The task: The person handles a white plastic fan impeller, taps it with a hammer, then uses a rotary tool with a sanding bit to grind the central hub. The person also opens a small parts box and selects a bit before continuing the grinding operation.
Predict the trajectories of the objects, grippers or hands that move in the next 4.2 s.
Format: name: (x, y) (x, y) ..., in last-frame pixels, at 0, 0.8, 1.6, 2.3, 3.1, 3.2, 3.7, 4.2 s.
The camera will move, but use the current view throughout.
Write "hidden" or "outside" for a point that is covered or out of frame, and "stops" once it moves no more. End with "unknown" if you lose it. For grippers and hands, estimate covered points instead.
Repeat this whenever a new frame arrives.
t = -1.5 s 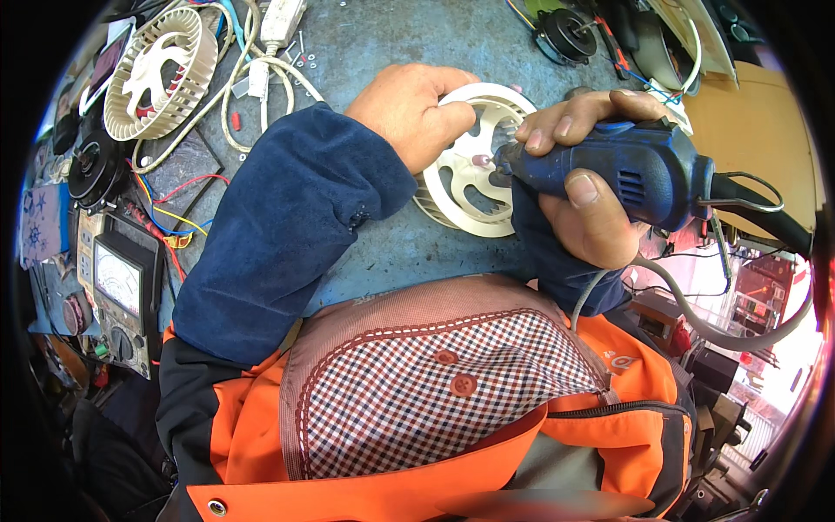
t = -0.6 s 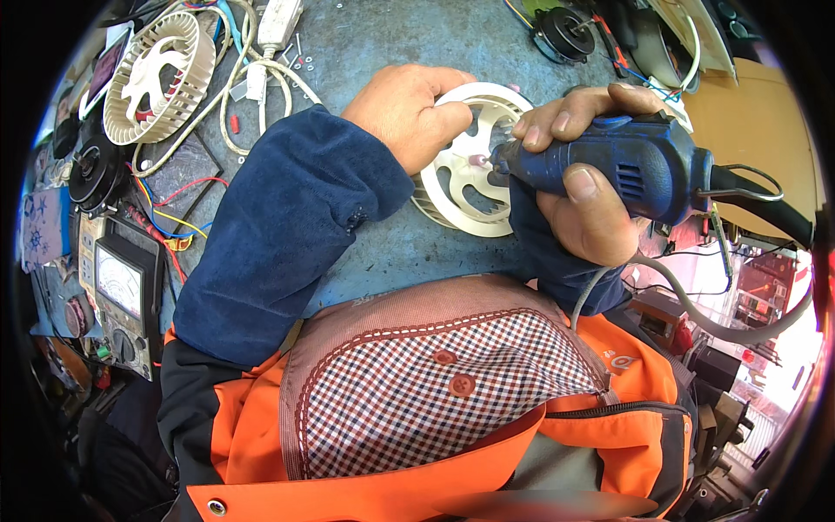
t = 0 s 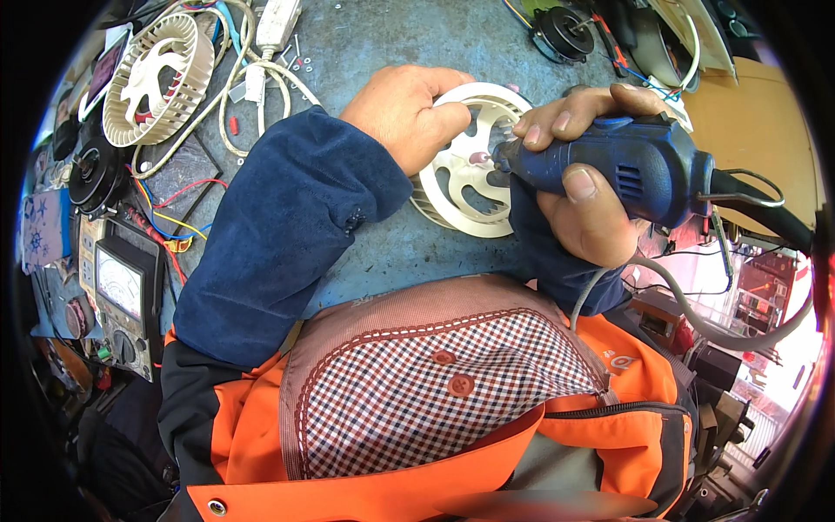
blue rotary tool with pink bit: (613, 166) (611, 164) (612, 163) (613, 163) (613, 165) (614, 165) (615, 164) (650, 171)

